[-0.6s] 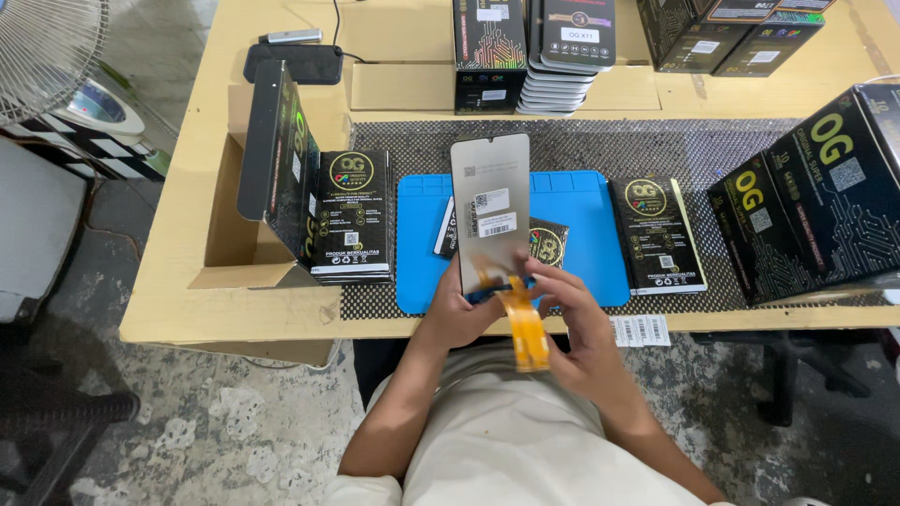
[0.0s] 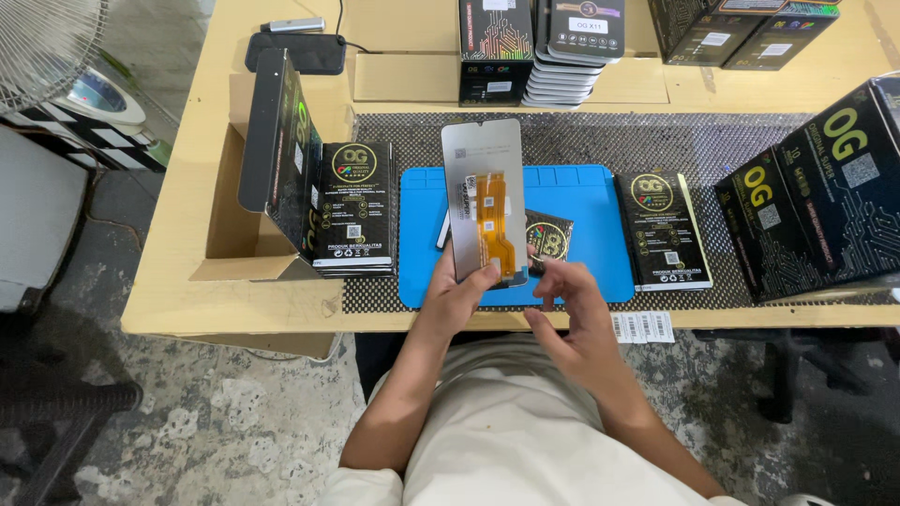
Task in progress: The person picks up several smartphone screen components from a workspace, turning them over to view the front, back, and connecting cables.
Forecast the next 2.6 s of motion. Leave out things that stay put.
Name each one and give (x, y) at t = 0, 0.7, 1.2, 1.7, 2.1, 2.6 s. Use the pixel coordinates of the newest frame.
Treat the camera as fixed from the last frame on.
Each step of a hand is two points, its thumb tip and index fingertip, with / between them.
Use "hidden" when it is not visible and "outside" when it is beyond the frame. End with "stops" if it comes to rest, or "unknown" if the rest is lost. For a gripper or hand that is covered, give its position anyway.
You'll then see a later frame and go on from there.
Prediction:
smartphone screen with orange flex cable: (487, 205) (500, 221) (506, 245) (515, 294) (523, 311) (528, 275)
left hand: (505, 269)/(506, 227) (517, 291)/(503, 217) (509, 322)/(516, 237) (494, 366)/(523, 296) (497, 384)/(540, 324) (508, 354)/(532, 263)
right hand: (529, 311)/(548, 258) (512, 309)/(544, 242) (522, 340)/(547, 236) (517, 322)/(557, 212) (532, 329)/(541, 214) (554, 290)/(568, 226)

